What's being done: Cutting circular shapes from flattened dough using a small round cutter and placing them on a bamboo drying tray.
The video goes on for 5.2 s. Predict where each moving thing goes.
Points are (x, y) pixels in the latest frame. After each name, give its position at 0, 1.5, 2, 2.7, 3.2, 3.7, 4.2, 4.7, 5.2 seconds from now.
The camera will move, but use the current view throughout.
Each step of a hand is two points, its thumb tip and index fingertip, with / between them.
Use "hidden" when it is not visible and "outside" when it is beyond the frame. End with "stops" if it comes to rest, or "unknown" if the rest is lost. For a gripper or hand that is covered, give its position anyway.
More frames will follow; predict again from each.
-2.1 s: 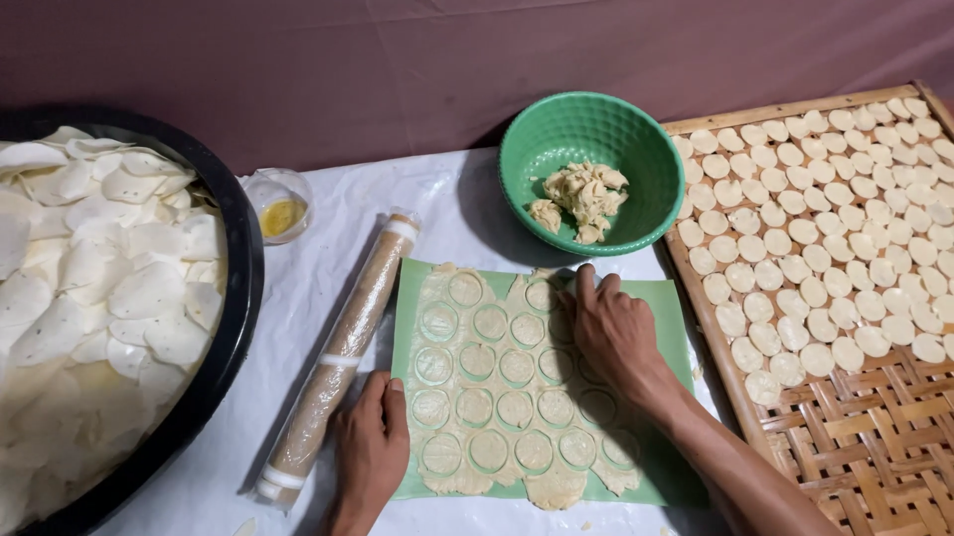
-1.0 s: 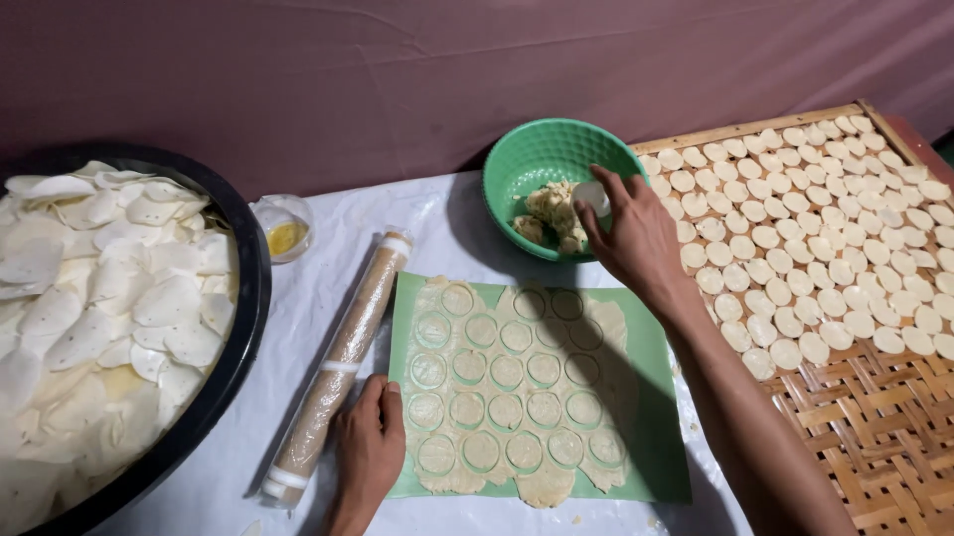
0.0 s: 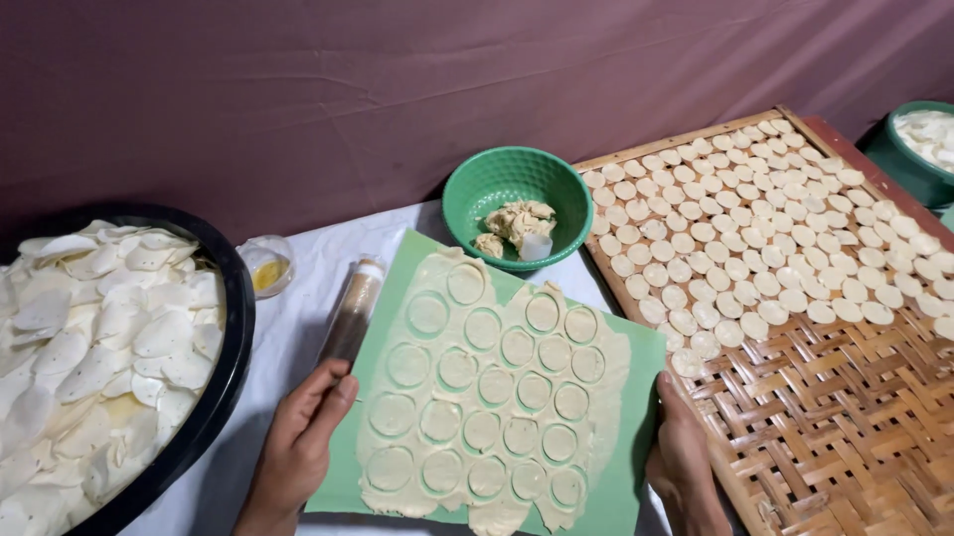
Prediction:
green mat with flattened dough: (489, 393) (626, 346) (607, 338) (626, 344) (642, 341) (660, 339) (664, 346) stops
round dough piece: (581, 323) (739, 364) (737, 372) (848, 358) (945, 296) outside stops
round dough piece: (543, 311) (718, 332) (718, 338) (731, 344) (753, 350) (772, 341) (800, 331) (825, 331) (938, 312)
round dough piece: (517, 347) (682, 323) (682, 329) (694, 332) (715, 335) (736, 328) (740, 332) stops
round dough piece: (467, 283) (692, 270) (697, 266) (707, 273) (730, 275) (747, 272) stops
round dough piece: (553, 354) (707, 351) (703, 362) (715, 366) (734, 371) (756, 362) (757, 367) stops
round dough piece: (589, 363) (719, 385) (715, 396) (729, 403) (746, 408) (769, 397) (772, 403) stops
left hand: (351, 384)/(364, 382) (568, 388)/(589, 380) (559, 410)/(575, 403) (567, 405)/(576, 389) (580, 401)/(593, 362) (612, 392)/(614, 371) (614, 405)/(619, 383) (607, 404)/(610, 382) (606, 410)/(615, 384)
right hand: (665, 376)/(632, 365) (779, 482)/(762, 491) (745, 389)/(761, 374) (865, 362)/(864, 364) (947, 291)/(949, 297) (850, 338)/(852, 329) (807, 340)/(813, 342) (823, 335)/(821, 330) (949, 313)/(952, 315)

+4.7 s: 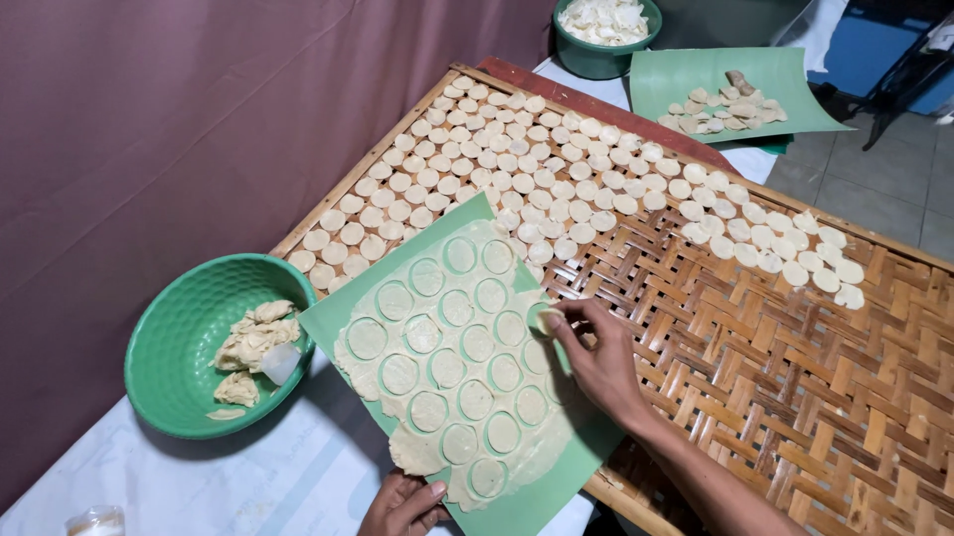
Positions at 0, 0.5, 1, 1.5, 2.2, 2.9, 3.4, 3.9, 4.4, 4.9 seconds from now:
green mat with flattened dough: (468, 363) (474, 363) (481, 368) (477, 371) (477, 367) (479, 367) (484, 373) (485, 371) stops
round dough piece: (552, 317) (629, 223) stops
round dough piece: (510, 328) (514, 329) (520, 330) (515, 334) (636, 251) (651, 221) stops
round dough piece: (496, 256) (502, 257) (505, 260) (498, 267) (506, 264) (509, 264) (508, 269) (517, 264) (652, 244) (654, 241)
left hand: (436, 487)/(436, 449) (441, 489)/(443, 444) (444, 490)/(449, 454) (446, 492)/(452, 458) (443, 482)/(445, 446) (443, 489)/(449, 454) (449, 494)/(456, 458) (450, 491)/(455, 455) (446, 489)/(450, 453) (443, 487)/(445, 456)
right hand: (553, 320)/(553, 310) (637, 218)/(641, 216) (581, 284)/(581, 267) (520, 346)/(520, 328) (641, 244)/(646, 242) (608, 254)/(605, 243) (516, 283)/(518, 264) (517, 267)/(533, 254) (656, 238)/(656, 229) (660, 206)/(669, 191)

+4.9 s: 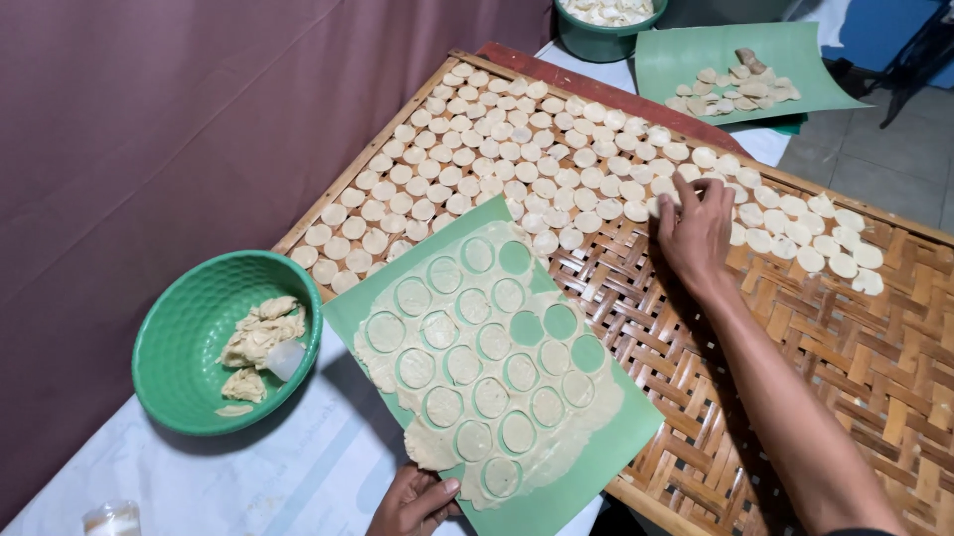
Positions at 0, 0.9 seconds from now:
green mat with flattened dough: (487, 362) (488, 385)
round dough piece: (577, 389) (549, 423)
left hand: (450, 485)/(452, 454) (454, 499)/(464, 469)
right hand: (664, 197)/(673, 181) (501, 323)/(504, 307)

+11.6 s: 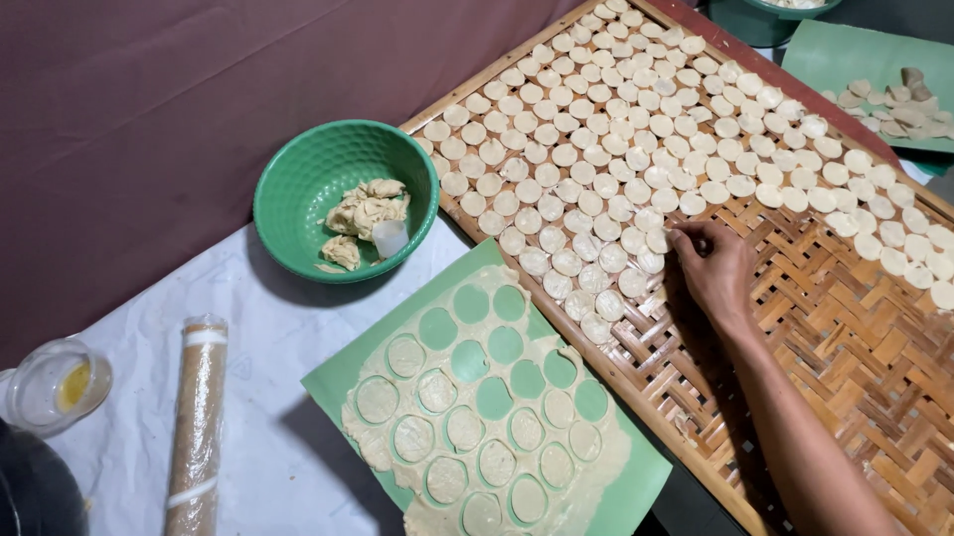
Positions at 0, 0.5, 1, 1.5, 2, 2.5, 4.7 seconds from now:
green mat with flattened dough: hidden hidden (471, 387) (449, 370) (458, 371) (472, 379) (487, 387)
round dough piece: hidden hidden (552, 391) (538, 367) (545, 368) (546, 379) (685, 230)
right hand: (675, 234)/(673, 230) (672, 241)/(676, 239) (675, 244)/(684, 237) (547, 382)/(538, 352) (568, 395)/(560, 376) (552, 397)/(551, 380) (695, 226)/(701, 231)

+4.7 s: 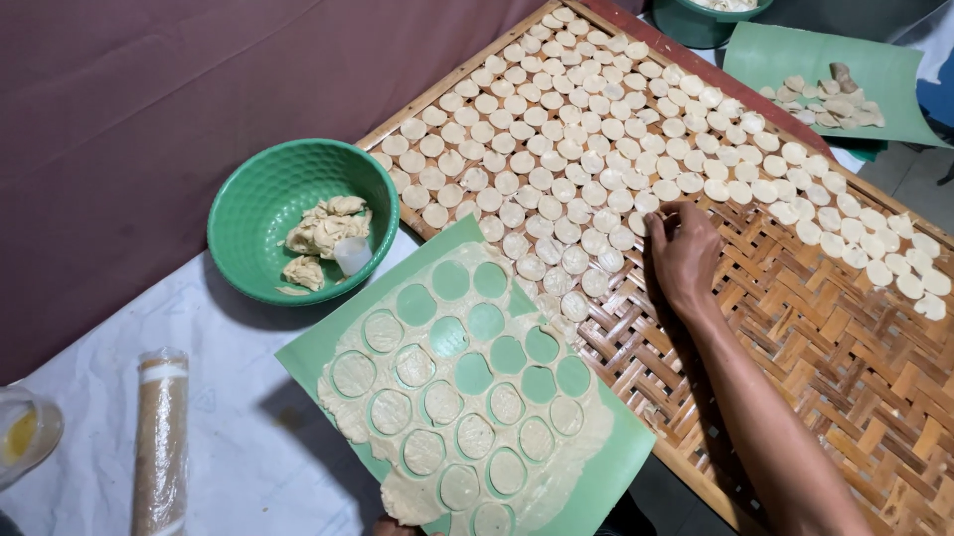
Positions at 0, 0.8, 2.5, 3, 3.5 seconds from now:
round dough piece: (566, 415) (563, 413) (600, 392) (672, 219) (673, 218)
left hand: outside/(419, 492) outside/(439, 475) unknown
right hand: (650, 217)/(656, 222) (572, 423)/(562, 395) (618, 397)/(611, 376) (682, 213)/(681, 208) (648, 250)/(659, 231)

